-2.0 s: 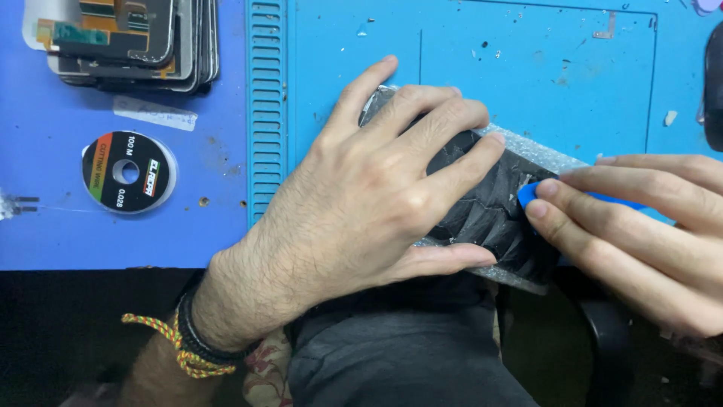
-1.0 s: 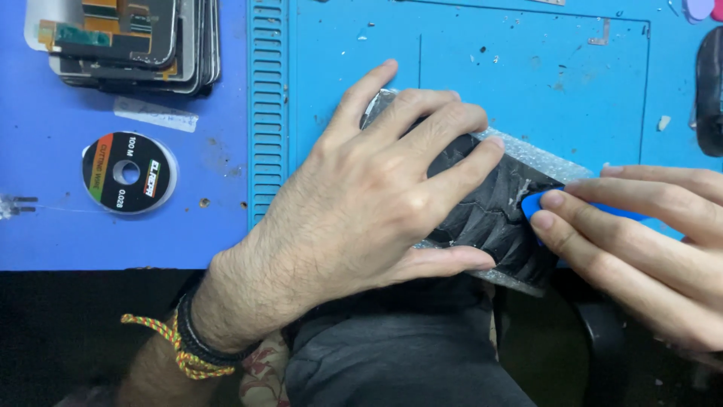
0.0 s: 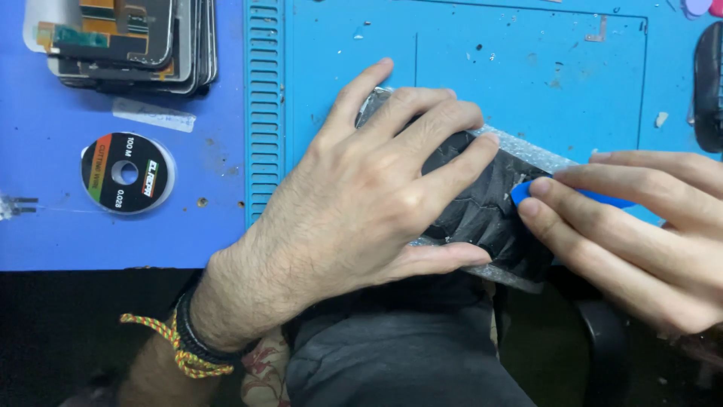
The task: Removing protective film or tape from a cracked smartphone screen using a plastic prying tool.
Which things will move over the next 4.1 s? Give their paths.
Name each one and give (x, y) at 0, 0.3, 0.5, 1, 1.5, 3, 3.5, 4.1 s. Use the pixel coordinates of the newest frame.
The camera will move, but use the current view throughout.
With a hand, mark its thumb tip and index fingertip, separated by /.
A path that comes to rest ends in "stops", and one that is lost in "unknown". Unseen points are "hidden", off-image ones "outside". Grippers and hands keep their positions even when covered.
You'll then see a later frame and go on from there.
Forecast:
right hand: (574, 246)/(530, 199) (574, 246)/(533, 201) (569, 242)/(531, 200) (572, 242)/(532, 202) (578, 250)/(532, 203) (563, 237)/(528, 200) (560, 240)/(526, 202) (567, 246)/(525, 199)

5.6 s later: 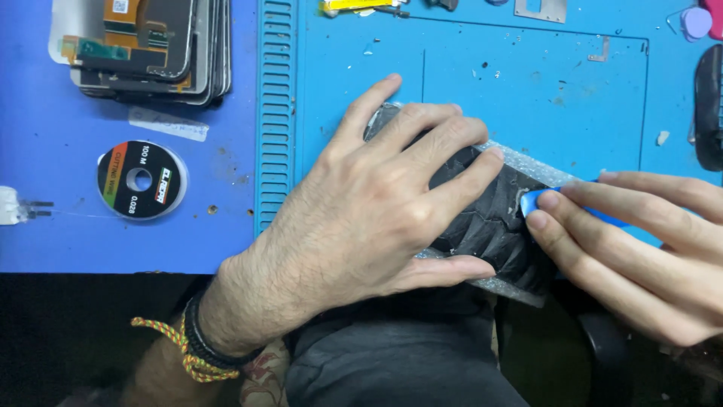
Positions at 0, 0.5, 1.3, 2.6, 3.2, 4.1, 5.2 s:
blue plastic prying card: (582, 217) (649, 213) (593, 214) (596, 211) (587, 212) stops
left hand: (480, 277)/(487, 153) (494, 285)/(492, 161) (473, 282)/(486, 152) stops
right hand: (577, 252)/(535, 211) (652, 210)/(672, 190) (586, 256)/(541, 200) (596, 249)/(538, 198) (582, 237)/(535, 205) (587, 240)/(536, 203) (593, 247)/(534, 202)

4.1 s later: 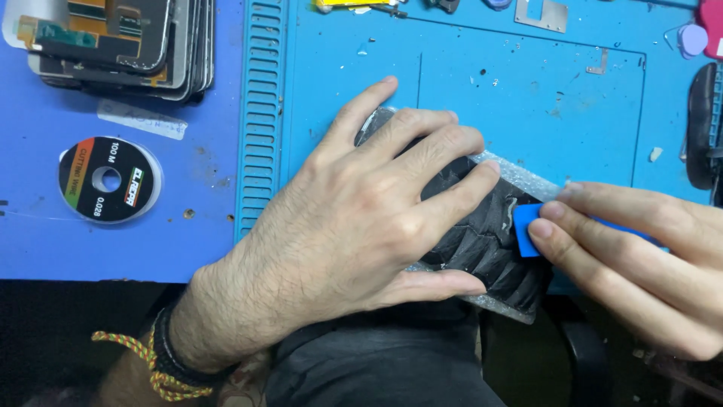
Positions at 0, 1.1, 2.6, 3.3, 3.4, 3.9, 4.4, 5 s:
right hand: (583, 258)/(537, 218) (589, 265)/(535, 217) (579, 252)/(535, 214) (581, 248)/(533, 214) (575, 241)/(531, 212) (580, 243)/(532, 213) (581, 253)/(532, 218) (577, 244)/(533, 219)

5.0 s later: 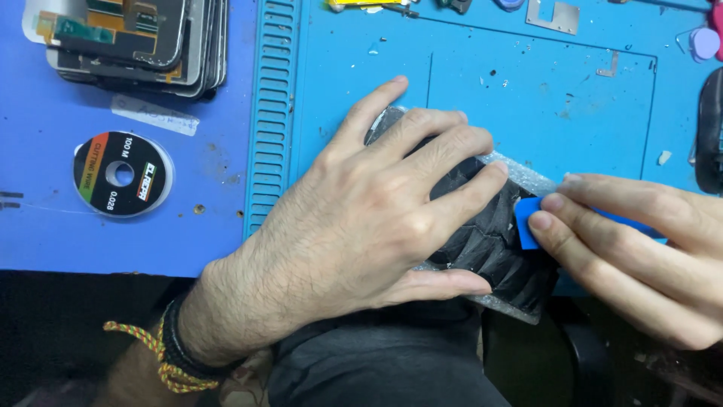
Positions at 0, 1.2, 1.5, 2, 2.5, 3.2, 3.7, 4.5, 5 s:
blue plastic prying card: (587, 224) (594, 230) (595, 231) (593, 236) (595, 239) (586, 230) (590, 234) (593, 242) (590, 242)
right hand: (586, 243)/(543, 216) (585, 252)/(541, 218) (591, 253)/(544, 217) (585, 255)/(544, 220) (583, 262)/(541, 222) (587, 256)/(542, 220) (594, 257)/(546, 223) (590, 262)/(542, 229) (579, 266)/(535, 227)

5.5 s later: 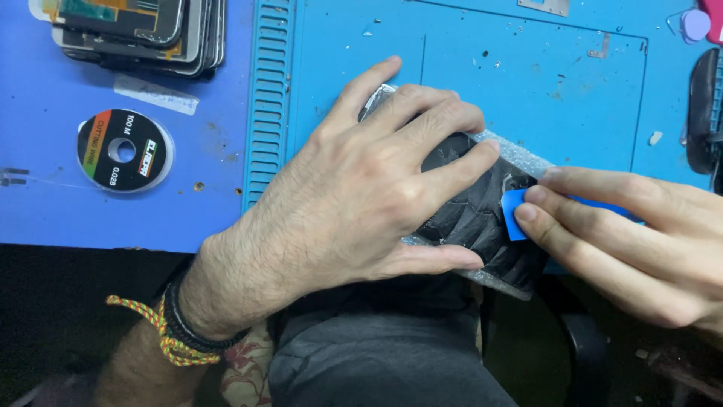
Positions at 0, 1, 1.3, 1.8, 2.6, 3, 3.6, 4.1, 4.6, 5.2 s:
blue plastic prying card: (573, 211) (580, 225) (629, 221) (598, 243) (597, 249) (592, 235) (590, 228) (593, 215) (586, 210) (584, 218)
left hand: (467, 270)/(482, 148) (466, 272)/(477, 149) (470, 273)/(480, 146) (466, 262)/(497, 158) (470, 267)/(479, 155) (467, 275)/(477, 154) (466, 272)/(472, 155) (459, 278)/(474, 150) (457, 275)/(483, 156) (462, 279)/(479, 157)
right hand: (573, 241)/(529, 201) (577, 252)/(528, 214) (596, 234)/(588, 216) (579, 270)/(546, 232) (578, 304)/(549, 260) (581, 321)/(530, 240) (584, 300)/(528, 242) (600, 332)/(530, 264) (604, 357)/(530, 291) (607, 309)/(526, 241)

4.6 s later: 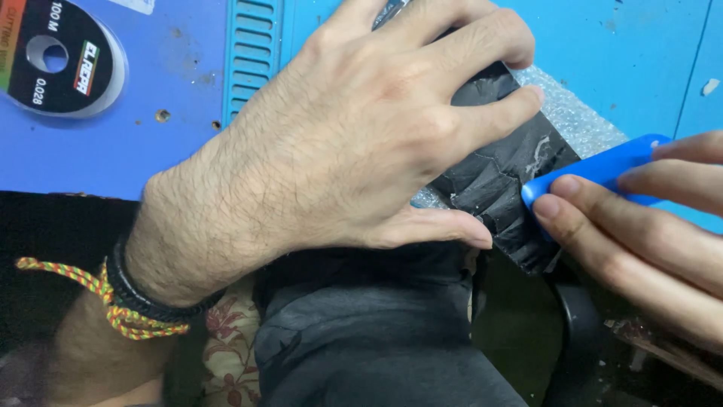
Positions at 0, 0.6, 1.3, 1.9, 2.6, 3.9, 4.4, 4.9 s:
blue plastic prying card: (601, 183) (603, 188) (609, 197) (605, 198) (611, 195) (600, 198) (612, 206) (613, 208)
left hand: (465, 243)/(509, 98) (470, 248)/(504, 101) (470, 249)/(511, 107) (469, 254)/(503, 108) (468, 256)/(504, 110) (472, 248)/(497, 107) (476, 246)/(485, 110) (473, 252)/(491, 114)
right hand: (609, 341)/(537, 268) (620, 288)/(539, 211) (604, 282)/(532, 204) (616, 285)/(537, 212) (613, 284)/(539, 207) (607, 307)/(529, 205) (602, 297)/(540, 206) (609, 294)/(541, 205)

